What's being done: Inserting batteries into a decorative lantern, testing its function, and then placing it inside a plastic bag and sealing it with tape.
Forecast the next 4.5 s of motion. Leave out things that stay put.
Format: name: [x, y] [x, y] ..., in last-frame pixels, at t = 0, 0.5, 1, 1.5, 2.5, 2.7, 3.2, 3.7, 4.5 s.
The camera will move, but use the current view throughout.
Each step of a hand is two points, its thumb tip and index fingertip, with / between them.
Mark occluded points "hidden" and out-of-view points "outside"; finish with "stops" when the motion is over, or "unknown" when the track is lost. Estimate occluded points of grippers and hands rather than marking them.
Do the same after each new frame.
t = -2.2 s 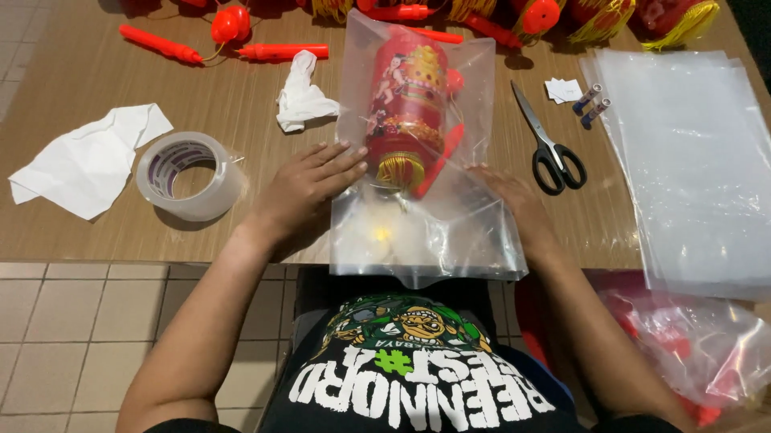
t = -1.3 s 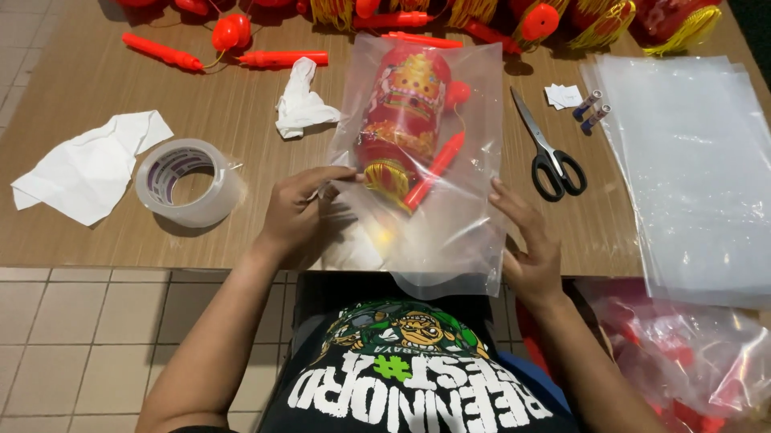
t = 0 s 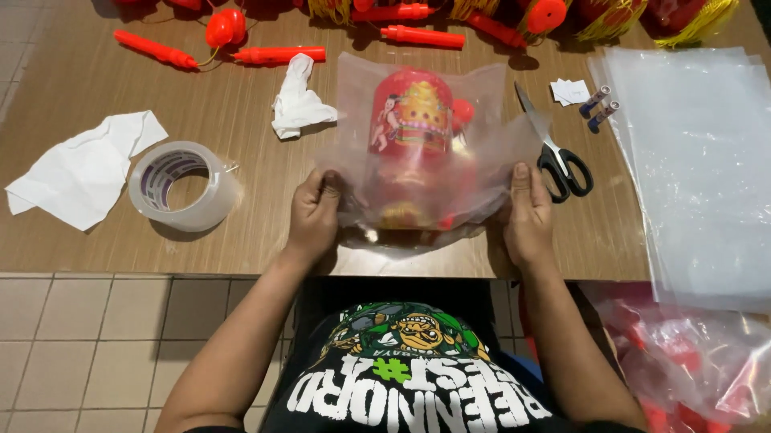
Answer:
clear plastic bag with red lantern inside: [418, 154] [416, 136] [431, 117] [408, 147] stops
roll of clear tape: [182, 186] [182, 186] [182, 186] [182, 186] [130, 175] [13, 157] [273, 192] [275, 202] [278, 201]
left hand: [336, 172]/[354, 191] [335, 160]/[333, 179] [348, 133]/[337, 137] [209, 138]/[166, 117] [193, 193]/[169, 195] [50, 194]/[34, 200] [272, 221]/[254, 214] [288, 209]/[259, 172] [284, 185]/[264, 155]
right hand: [521, 168]/[500, 173] [519, 173]/[512, 198] [522, 156]/[536, 161] [633, 218]/[684, 195] [293, 281]/[284, 271] [288, 259]/[279, 247] [276, 209]/[273, 196] [296, 229]/[286, 215] [295, 224]/[288, 207]

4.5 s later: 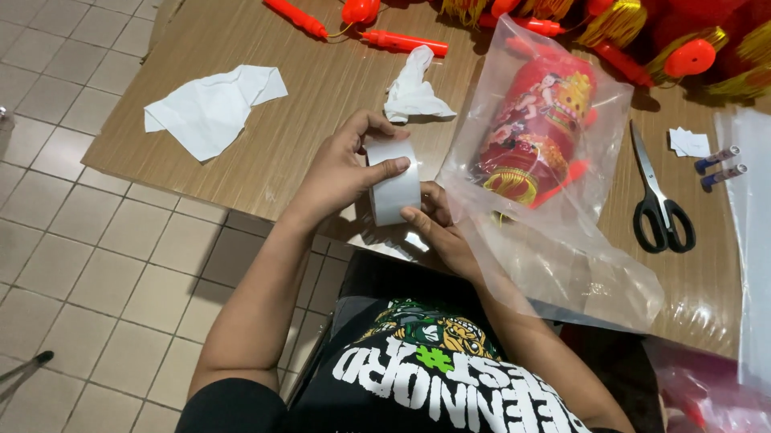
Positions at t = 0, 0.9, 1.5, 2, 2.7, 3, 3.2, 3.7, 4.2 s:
roll of clear tape: [393, 180] [394, 181] [394, 187] [393, 187] [391, 192] [390, 193] [395, 190] [414, 190] [413, 181]
left hand: [413, 167]/[398, 133] [413, 185]/[408, 117] [397, 133]/[404, 133] [394, 167]/[381, 144] [397, 159]/[404, 151] [400, 154]/[402, 153] [408, 150]/[402, 155] [430, 157]/[433, 163] [445, 171]/[423, 148]
right hand: [406, 206]/[399, 188] [407, 203]/[401, 188] [406, 218]/[399, 201] [403, 223]/[397, 207] [403, 228]/[396, 213] [399, 230]/[392, 213] [404, 223]/[398, 209] [407, 201]/[402, 191] [404, 213]/[440, 153]

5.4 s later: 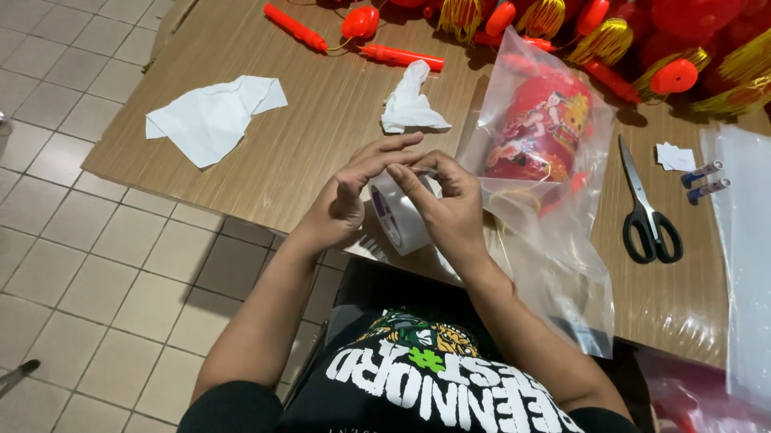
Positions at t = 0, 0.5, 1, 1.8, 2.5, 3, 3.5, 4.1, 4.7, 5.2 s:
roll of clear tape: [404, 210] [402, 212] [390, 198] [364, 176] [363, 168] [359, 173] [363, 173] [362, 174] [365, 177] [366, 166]
black-handled scissors: [644, 209] [644, 209] [644, 209] [640, 212] [705, 219] [540, 155] [473, 151] [459, 133] [463, 137] [500, 134]
cut piece of clear tape: hidden hidden hidden hidden hidden hidden hidden hidden [341, 108] [335, 91]
left hand: [334, 182]/[426, 155] [311, 169]/[423, 175] [351, 129]/[403, 150] [325, 103]/[363, 129] [365, 161]/[376, 123] [366, 158]/[375, 121] [364, 161]/[375, 121] [364, 163]/[376, 127] [372, 200]/[336, 84] [377, 192]/[328, 75]
right hand: [393, 169]/[401, 177] [382, 167]/[392, 157] [462, 223]/[437, 177] [634, 239]/[659, 235] [666, 264]/[703, 246] [541, 204]/[576, 155] [491, 190]/[507, 151] [509, 153]/[502, 124] [513, 153]/[509, 130] [546, 168]/[552, 139]

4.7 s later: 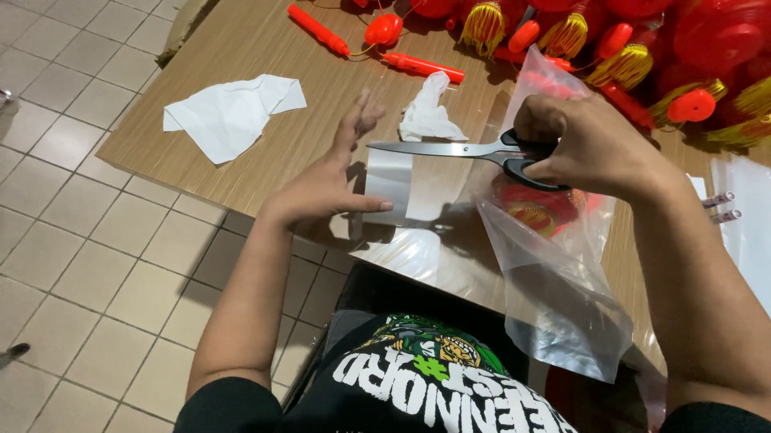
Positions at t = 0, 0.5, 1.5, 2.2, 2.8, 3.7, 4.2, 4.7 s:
clear plastic bag with red lantern inside: [552, 202] [552, 202] [552, 202] [569, 200] [569, 190] [543, 173] [568, 175] [589, 176]
roll of clear tape: [387, 185] [390, 174] [326, 154] stops
black-handled scissors: [484, 152] [524, 152] [658, 263] [684, 261] stops
cut piece of clear tape: [369, 115] [366, 99] [337, 85] [509, 164] [454, 153] [389, 114] [553, 200] [557, 155]
left hand: [392, 208]/[366, 91] [397, 201]/[360, 83] [361, 170]/[336, 78] [479, 224]/[513, 157] [450, 229]/[456, 146] [410, 154]/[381, 113] [547, 249]/[565, 201] [551, 225]/[560, 156]
right hand: [534, 171]/[532, 148] [566, 188]/[575, 160] [654, 283]/[671, 283] [574, 320]/[597, 266] [611, 270]/[596, 254] [626, 236]/[616, 245] [620, 241]/[610, 245] [625, 186]/[636, 162]

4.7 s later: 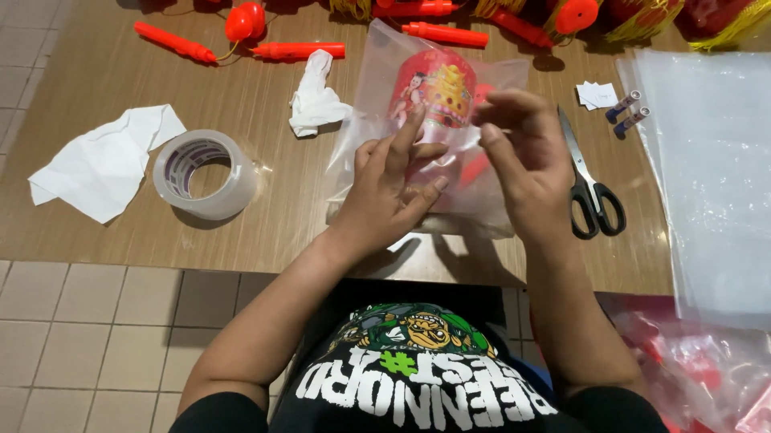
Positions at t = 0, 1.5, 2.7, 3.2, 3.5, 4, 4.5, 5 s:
cut piece of clear tape: [420, 113] [431, 127] [423, 134] [421, 132] [419, 131] [431, 112] [431, 112] [434, 103]
left hand: [443, 186]/[420, 115] [437, 194]/[436, 146] [428, 204]/[411, 142] [425, 193]/[415, 131] [423, 193]/[410, 133] [391, 73]/[410, 62] [428, 86]/[423, 45] [428, 99]/[418, 61]
right hand: [485, 130]/[489, 101] [433, 127]/[437, 113] [423, 145]/[432, 117] [425, 148]/[427, 116] [426, 140]/[426, 118] [439, 114]/[440, 111] [434, 116]/[438, 113] [437, 105]/[440, 108]

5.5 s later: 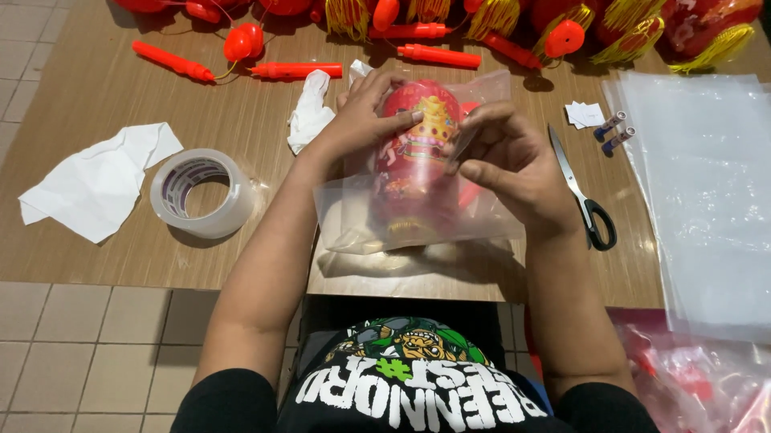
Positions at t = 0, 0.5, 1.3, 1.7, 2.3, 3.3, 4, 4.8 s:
cut piece of clear tape: [451, 159] [439, 159] [435, 167] [426, 171] [428, 176] [434, 179] [453, 154] [481, 158]
left hand: [418, 118]/[409, 87] [406, 88]/[405, 55] [438, 179]/[428, 173] [425, 178]/[424, 174] [428, 180]/[432, 179] [428, 177]/[432, 178] [391, 159]/[395, 102] [435, 170]/[446, 146]
right hand: [464, 171]/[467, 131] [446, 159]/[451, 145] [445, 161]/[447, 142] [436, 170]/[437, 146] [436, 170]/[431, 146] [438, 179]/[437, 139] [470, 144]/[468, 122] [495, 144]/[499, 121]

